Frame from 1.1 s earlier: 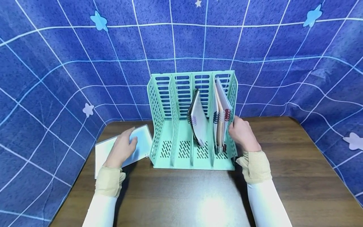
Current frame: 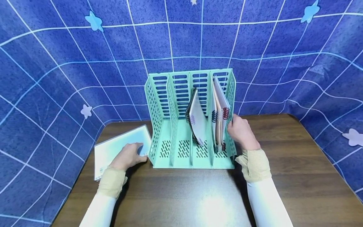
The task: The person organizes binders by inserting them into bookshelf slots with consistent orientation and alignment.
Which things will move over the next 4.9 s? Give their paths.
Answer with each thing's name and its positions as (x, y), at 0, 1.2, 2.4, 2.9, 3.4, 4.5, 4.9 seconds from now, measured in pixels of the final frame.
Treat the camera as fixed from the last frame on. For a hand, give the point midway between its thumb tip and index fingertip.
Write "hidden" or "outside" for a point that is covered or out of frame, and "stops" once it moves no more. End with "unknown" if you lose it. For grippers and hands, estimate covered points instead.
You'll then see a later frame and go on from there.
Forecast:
light blue ring binder: (122, 151) (119, 150) (116, 126) (117, 131) (113, 124) (174, 125) (190, 123)
left hand: (141, 153) (134, 153) (104, 127) (96, 123) (82, 123) (148, 126) (170, 115)

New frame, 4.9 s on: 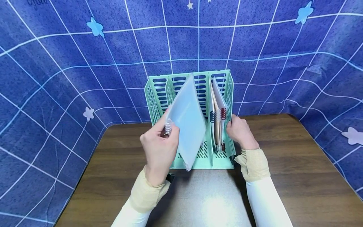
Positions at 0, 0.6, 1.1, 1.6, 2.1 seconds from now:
light blue ring binder: (187, 123) (196, 117) (198, 115) (199, 113) hidden
left hand: (168, 115) (183, 114) (188, 115) (190, 111) unknown

